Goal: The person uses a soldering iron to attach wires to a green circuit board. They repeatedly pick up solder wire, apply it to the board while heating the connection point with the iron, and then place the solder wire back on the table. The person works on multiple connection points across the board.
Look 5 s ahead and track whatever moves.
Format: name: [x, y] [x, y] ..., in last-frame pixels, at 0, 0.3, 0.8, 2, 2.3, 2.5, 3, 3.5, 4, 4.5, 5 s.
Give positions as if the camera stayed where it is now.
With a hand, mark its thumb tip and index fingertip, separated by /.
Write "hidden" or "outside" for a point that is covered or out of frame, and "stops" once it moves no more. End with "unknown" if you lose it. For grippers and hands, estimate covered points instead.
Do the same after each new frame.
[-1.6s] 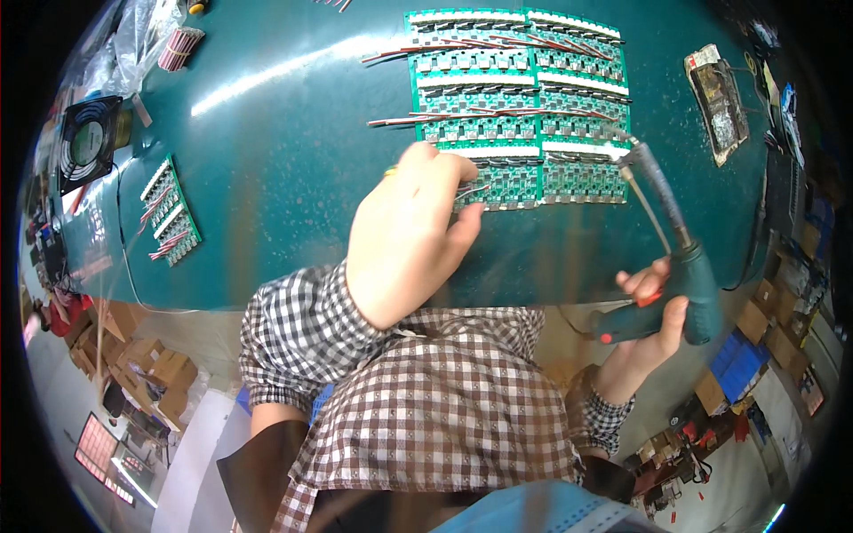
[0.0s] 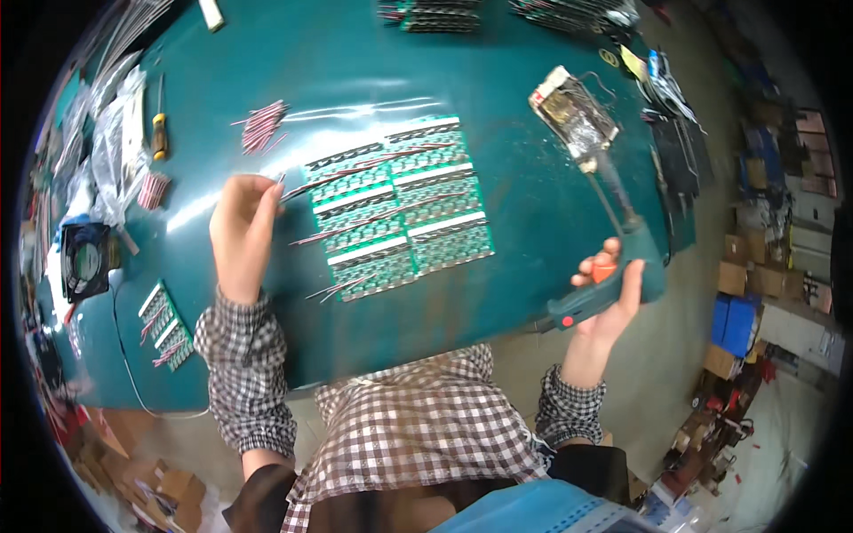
green soldering gun: [636, 240] [649, 228] [574, 270] [696, 284] [656, 239] [635, 258] [598, 269] [567, 290] [543, 305] [536, 309] [524, 315]
short red and white wire: [281, 180] [378, 223] [446, 224] [407, 247] [407, 256] [409, 257] [402, 252] [361, 273] [379, 272] stops
left hand: [273, 187]/[271, 188] [354, 229]/[366, 219] [436, 233]/[444, 223] [404, 263]/[403, 245] [403, 270]/[401, 255] [402, 266]/[401, 259] [393, 261]/[391, 259] [370, 269]/[365, 267] [378, 270]/[377, 265] stops
right hand: [641, 261]/[611, 242] [627, 233]/[630, 223] [587, 301]/[547, 284] [667, 287]/[658, 259] [645, 252]/[636, 242] [642, 277]/[613, 267] [619, 296]/[575, 286] [569, 327]/[547, 294] [540, 340]/[529, 311] [530, 345]/[525, 315] [512, 354]/[515, 322]

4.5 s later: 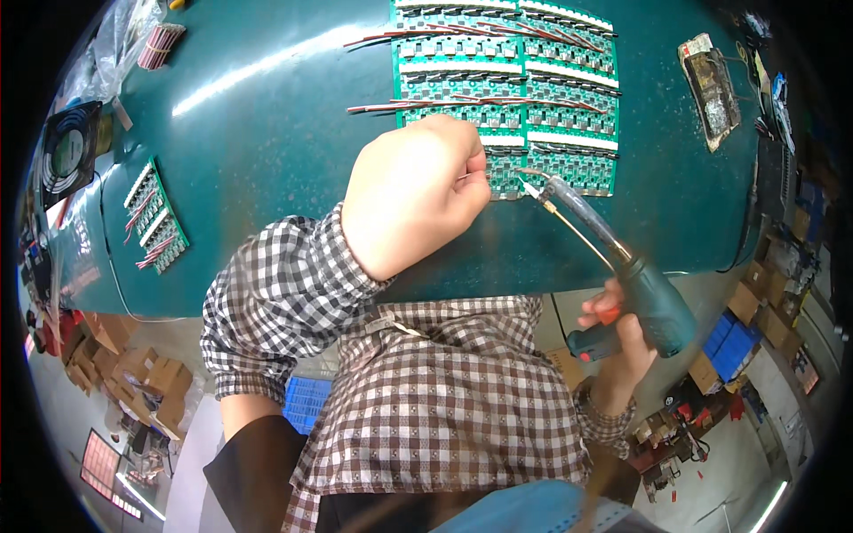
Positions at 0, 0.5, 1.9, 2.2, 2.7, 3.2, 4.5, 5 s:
green soldering gun: [636, 277] [622, 280] [611, 279] [611, 278] [618, 281] [614, 281] stops
right hand: [622, 319]/[616, 278] [600, 324]/[604, 282] [588, 323]/[591, 285] [588, 323]/[589, 288] [596, 324]/[590, 298] [591, 325]/[593, 287] stops

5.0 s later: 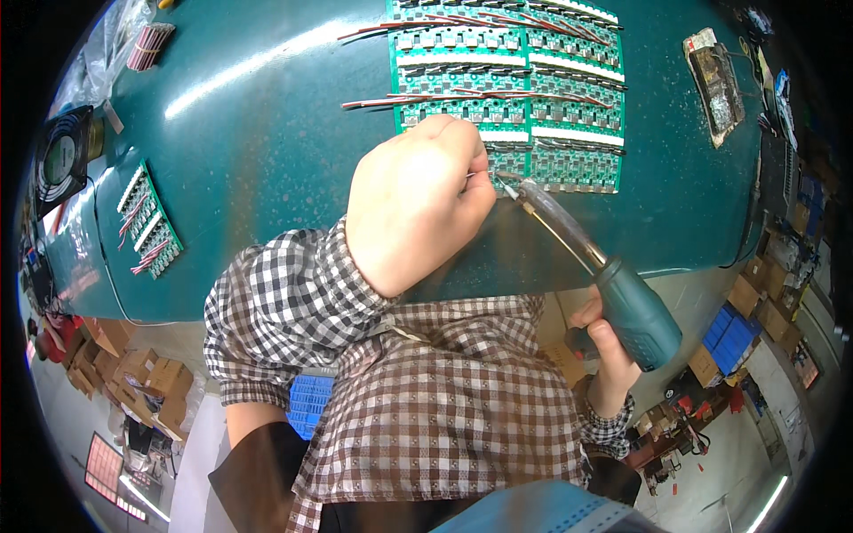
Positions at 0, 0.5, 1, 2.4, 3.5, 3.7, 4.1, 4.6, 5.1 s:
green soldering gun: [613, 278] [622, 283] [624, 279] [611, 280] [644, 277] [658, 273] [664, 262] [682, 255] [691, 242]
short red and white wire: [473, 175] [473, 175] hidden [478, 177] [469, 181] [484, 177] [475, 175] [450, 181] [450, 181]
left hand: [469, 169]/[468, 167] [469, 175]/[464, 168] [466, 172]/[465, 167] [469, 175]/[468, 169] [468, 180]/[466, 173] [453, 199]/[465, 180] [438, 198]/[455, 183] [310, 31]/[306, 9] [340, 4]/[326, 2]
right hand: [589, 327]/[592, 285] [596, 326]/[596, 291] [600, 328]/[602, 286] [590, 324]/[594, 287] [622, 325]/[615, 282] [644, 315]/[629, 274] [659, 307]/[636, 264] [677, 293]/[656, 253] [683, 283]/[661, 242]

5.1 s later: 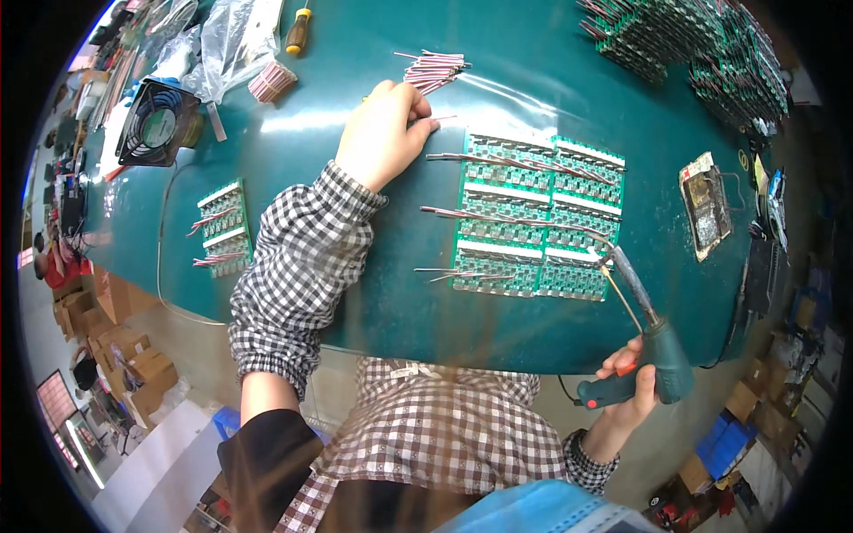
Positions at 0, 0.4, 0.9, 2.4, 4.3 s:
green soldering gun: [658, 337] [656, 344] [652, 355] [631, 369] [599, 369]
short red and white wire: [439, 119] [452, 129] hidden [512, 282] hidden
left hand: [429, 118]/[419, 113] [440, 135]/[434, 128] [484, 209]/[478, 201] [507, 276]/[507, 275] unknown
right hand: [647, 368]/[635, 338] [644, 375]/[633, 344] [641, 387]/[630, 356] [614, 401]/[608, 372] [564, 402]/[591, 373]

